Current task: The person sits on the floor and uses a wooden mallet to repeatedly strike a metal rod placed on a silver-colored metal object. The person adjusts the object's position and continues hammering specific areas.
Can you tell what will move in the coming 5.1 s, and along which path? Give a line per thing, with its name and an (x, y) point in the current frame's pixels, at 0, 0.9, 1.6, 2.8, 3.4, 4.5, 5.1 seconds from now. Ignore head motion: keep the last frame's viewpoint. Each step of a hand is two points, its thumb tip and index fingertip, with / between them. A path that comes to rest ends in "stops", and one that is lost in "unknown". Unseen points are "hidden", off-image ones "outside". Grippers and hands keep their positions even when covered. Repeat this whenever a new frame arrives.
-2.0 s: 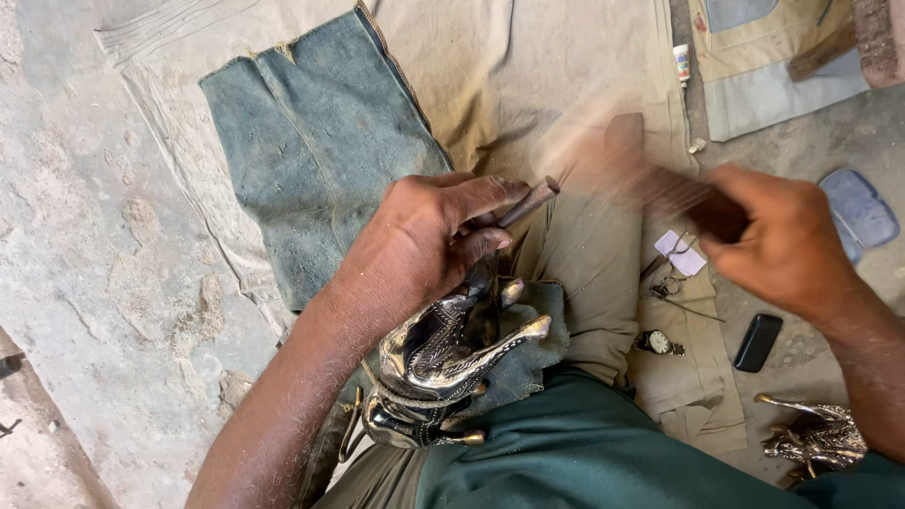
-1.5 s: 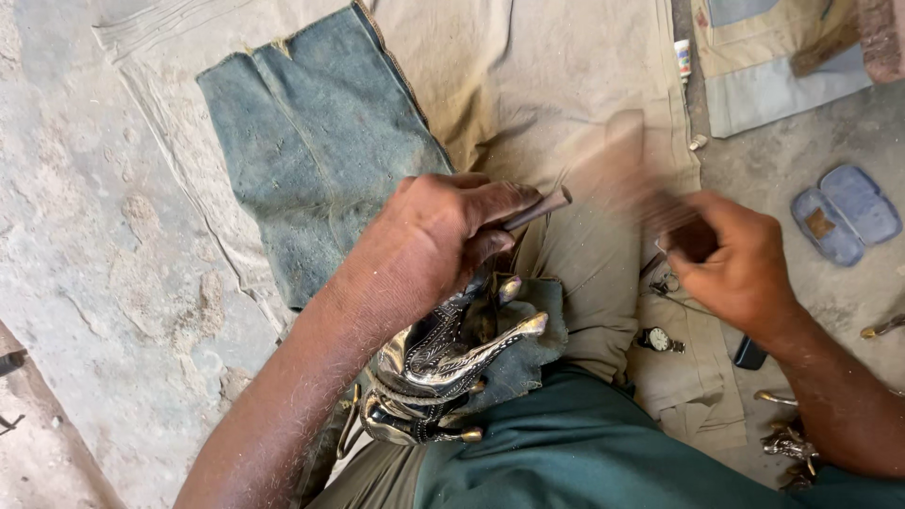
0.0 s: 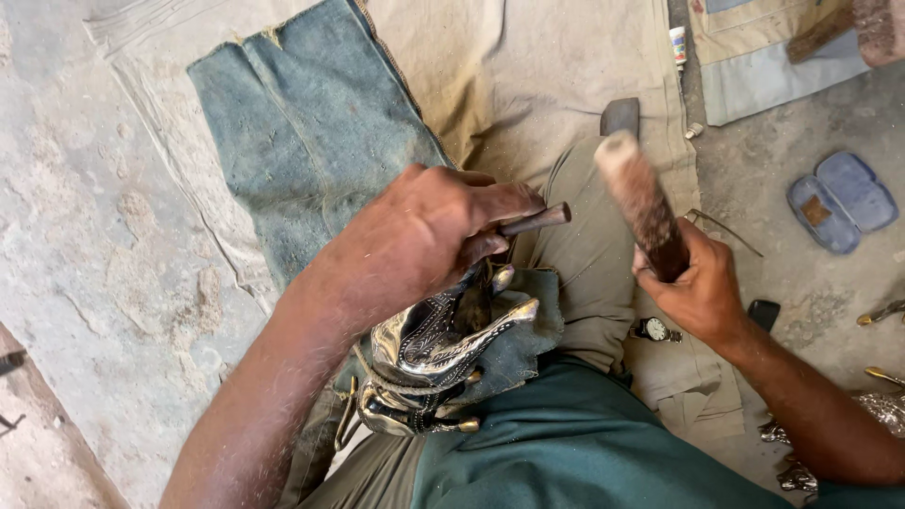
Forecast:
wooden mallet stick: (643, 209) (647, 247) (646, 237) (801, 126) (688, 71) (552, 101) (552, 115)
metal rod punch: (532, 222) (539, 236) (538, 247) (446, 179) (442, 185) (449, 183) (464, 190)
left hand: (507, 239)/(538, 200) (510, 254)/(554, 225) (494, 242)/(554, 223) (467, 216)/(428, 203) (471, 218)/(424, 215) (473, 223)/(438, 210) (481, 226)/(452, 201)
right hand: (642, 265)/(651, 245) (642, 278)/(664, 280) (645, 258)/(665, 255) (697, 183)/(727, 122) (682, 123)/(646, 52) (713, 129)/(657, 99) (664, 120)/(631, 64)

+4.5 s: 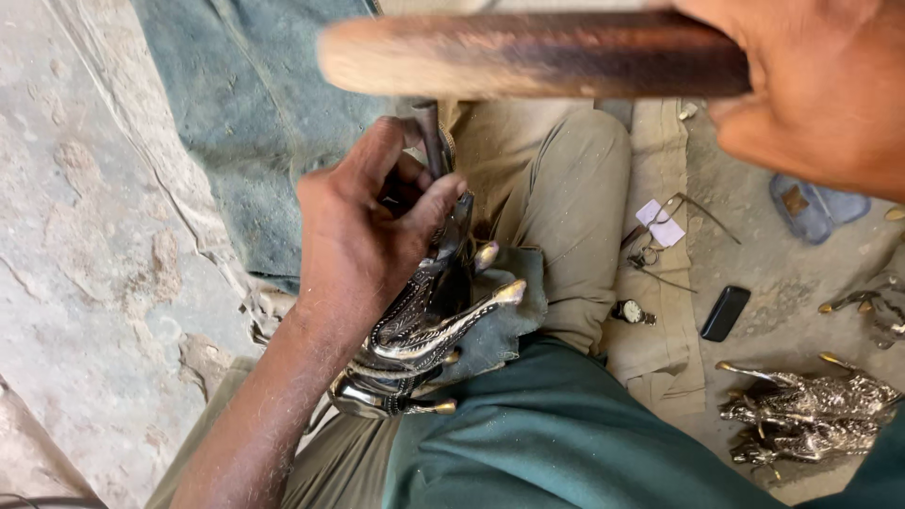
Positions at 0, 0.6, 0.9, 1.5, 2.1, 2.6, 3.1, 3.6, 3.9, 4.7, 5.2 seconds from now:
wooden mallet stick: (552, 55) (549, 71) (552, 36) (619, 71) (673, 123) (682, 121) (872, 66) outside (899, 57) (589, 249) (558, 259)
metal rod punch: (433, 141) (449, 150) (449, 145) (469, 164) (481, 174) (490, 196) (470, 137) (471, 140) (388, 174) (397, 428) outside
left hand: (458, 188)/(419, 172) (466, 192)/(435, 162) (466, 194)/(444, 144) (474, 208)/(462, 149) (476, 221)/(481, 153) (484, 231)/(510, 174) (473, 189)/(470, 112) (476, 190)/(468, 131) (439, 226)/(414, 157) outside outside
right hand: (722, 97)/(666, 60) (672, 83)/(643, 14) (667, 95)/(643, 39) (671, 134)/(656, 93) (714, 166)/(730, 113) (734, 184)/(740, 165) (787, 126)/(798, 108) (850, 91)/(858, 50) (772, 134)/(815, 82) (555, 285)/(561, 249) (554, 315)/(565, 246)

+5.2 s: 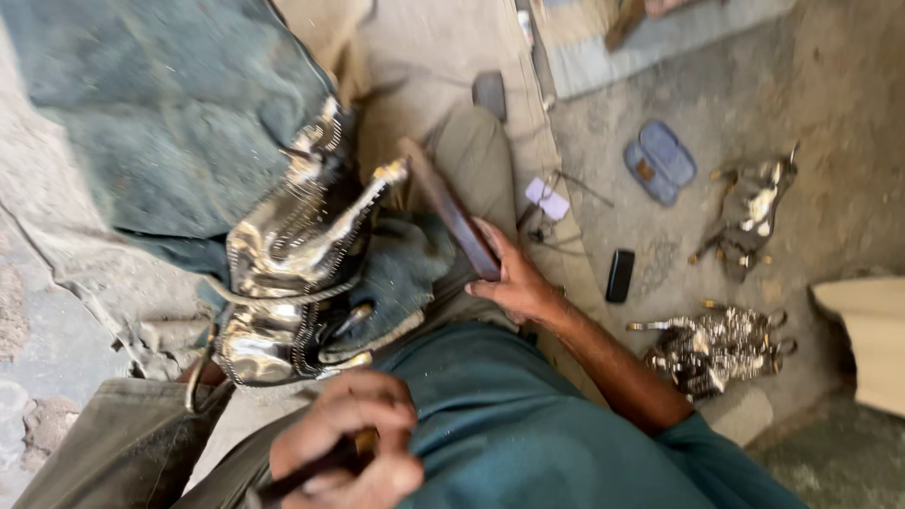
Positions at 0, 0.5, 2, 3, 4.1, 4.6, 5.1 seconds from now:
wooden mallet stick: (455, 219) (436, 294) stops
metal rod punch: (311, 474) (350, 491) hidden (212, 341) hidden hidden (54, 116)
silver metal bull figurine: (294, 254) (294, 254) (294, 254) (288, 249) (299, 241) (370, 255) (340, 250)
blue-green denim cloth: (170, 99) (170, 99) (170, 99) (170, 99) (170, 99) (138, 79) (173, 63)
wristwatch: (538, 286) (538, 286) (552, 300) hidden hidden hidden hidden
left hand: (430, 469)/(416, 439) (448, 437)/(438, 420) (354, 451)/(328, 449) (228, 334)/(231, 331) (404, 360)/(386, 375) (122, 106)/(30, 53) (111, 89)/(113, 85)
right hand: (465, 289)/(464, 222) (480, 337)/(472, 305) (526, 322)/(561, 312) (365, 204)/(376, 130) (314, 248)/(300, 113) (366, 269)/(341, 193) (355, 255)/(314, 182)

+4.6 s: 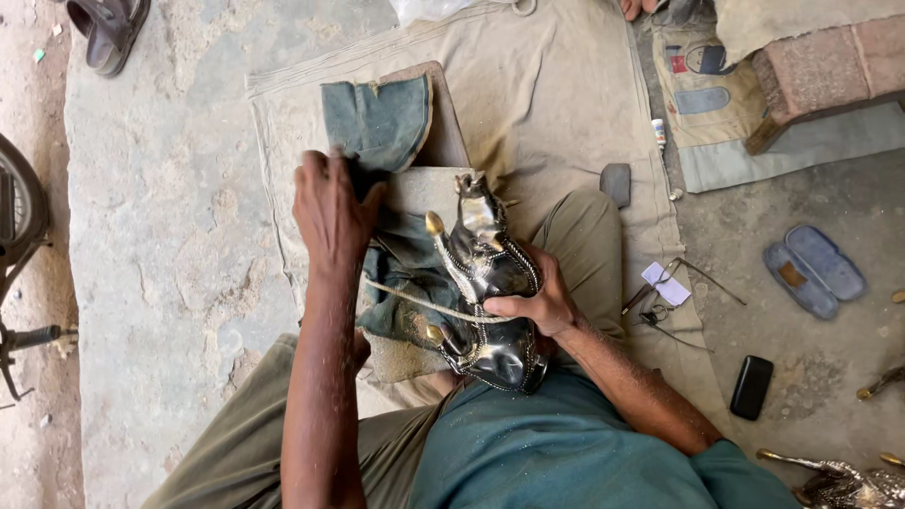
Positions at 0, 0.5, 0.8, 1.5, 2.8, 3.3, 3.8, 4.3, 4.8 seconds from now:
wooden mallet stick: (535, 342) (535, 342) (535, 342) (535, 342) (407, 30) (438, 68) (560, 32) (573, 127) (666, 75)
metal rod punch: hidden (339, 178) (350, 345) hidden (406, 159) (422, 156) (440, 151) (449, 171) (426, 153)
silver metal bull figurine: (492, 287) (471, 280) (434, 260) (420, 272) stops
blue-green denim cloth: (379, 163) (400, 154) (399, 144) stops
left hand: (370, 176)/(340, 146) (370, 166)/(370, 164) (379, 327)/(368, 318) (398, 297)/(391, 273) (427, 184)/(404, 143) (437, 189)/(414, 145) (438, 184)/(435, 130) (443, 198)/(448, 157) (428, 178)/(424, 132)
right hand: (487, 303)/(481, 246) (482, 291)/(465, 236) (437, 270)/(441, 234) (518, 272)/(513, 260) (559, 44)/(543, 22) (568, 70)/(543, 56) (633, 124)/(624, 81) (641, 156)/(647, 127) (640, 163)/(650, 146)

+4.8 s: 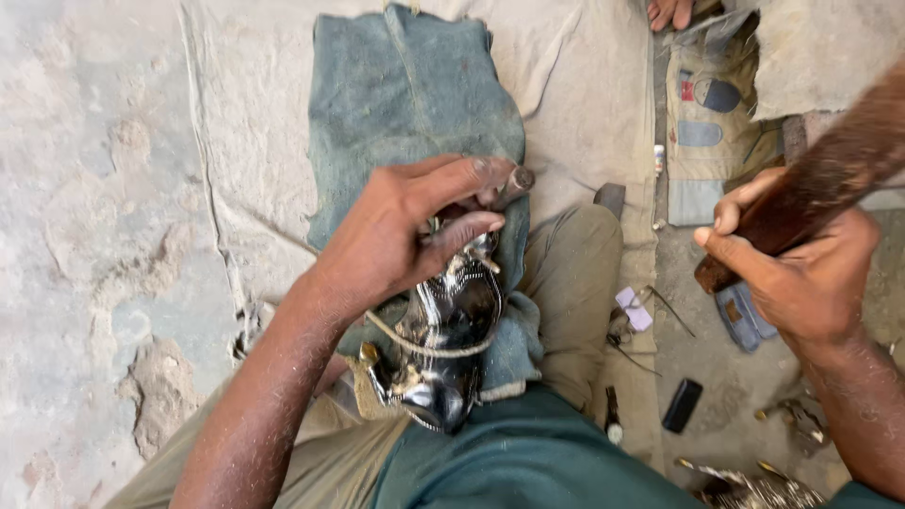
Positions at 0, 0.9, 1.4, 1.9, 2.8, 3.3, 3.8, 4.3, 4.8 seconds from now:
wooden mallet stick: (817, 173) (695, 183) (763, 130) (694, 121) (615, 124) (567, 283) (565, 345) stops
metal rod punch: (509, 189) (535, 185) (533, 192) (513, 185) (472, 211) (389, 313) hidden hidden hidden
silver metal bull figurine: (452, 318) (452, 318) (452, 318) (452, 318) (452, 318) (452, 318) (451, 318) (323, 349) (316, 353)
left hand: (503, 219)/(514, 163) (512, 216)/(542, 162) (513, 221)/(546, 165) (500, 220)/(507, 165) (480, 243)/(463, 214) (407, 289)/(388, 270) (391, 267)/(378, 274) (256, 268)/(318, 265) (261, 273)/(325, 275)
right hand: (706, 228)/(726, 216) (699, 228)/(714, 194) (682, 223)/(699, 197) (688, 194)/(692, 156) (701, 171)/(680, 122) (571, 328)/(578, 271) (464, 347)/(478, 284) (415, 450)/(383, 425) (408, 446)/(384, 421)

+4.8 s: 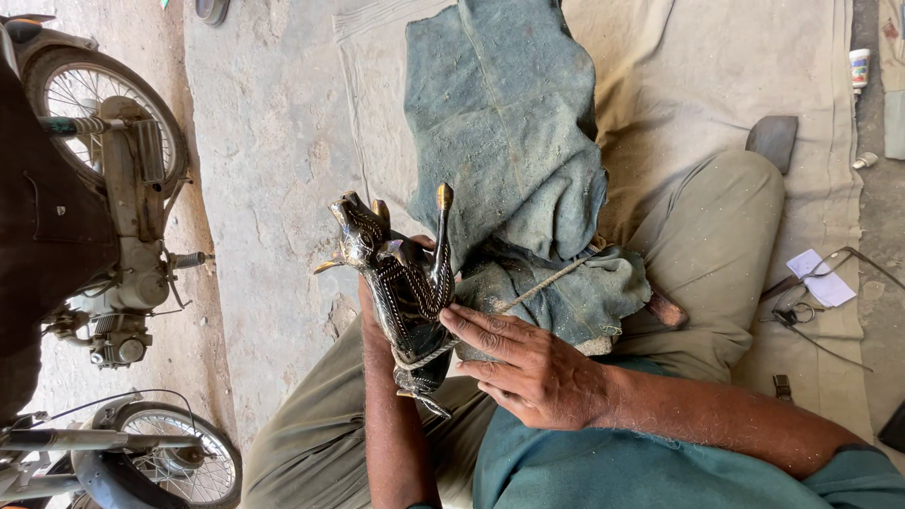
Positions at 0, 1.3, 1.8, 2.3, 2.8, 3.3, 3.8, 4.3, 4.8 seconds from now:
wooden mallet stick: (665, 310) (665, 310) (677, 214) (850, 117) (697, 122) outside outside (818, 114) (819, 212)
metal rod punch: hidden hidden (474, 158) (515, 141) (531, 152) (489, 136) (475, 138) (546, 164) (542, 185)
silver metal bull figurine: (403, 300) (504, 265) (493, 275) stops
left hand: (377, 241)/(430, 243) (454, 231)/(436, 220) (494, 180)/(481, 175) (515, 175)/(517, 121) (518, 179)/(534, 124) (510, 176)/(478, 123) (511, 168)/(484, 127) (535, 189)/(557, 132) (527, 200)/(567, 157)
right hand: (483, 388)/(457, 361) (635, 248)/(620, 192) (675, 250)/(679, 158) (767, 233)/(789, 196) (784, 146)/(796, 100) (731, 30)/outside (776, 41)/outside (762, 255)/(793, 213) (775, 274)/(825, 232)

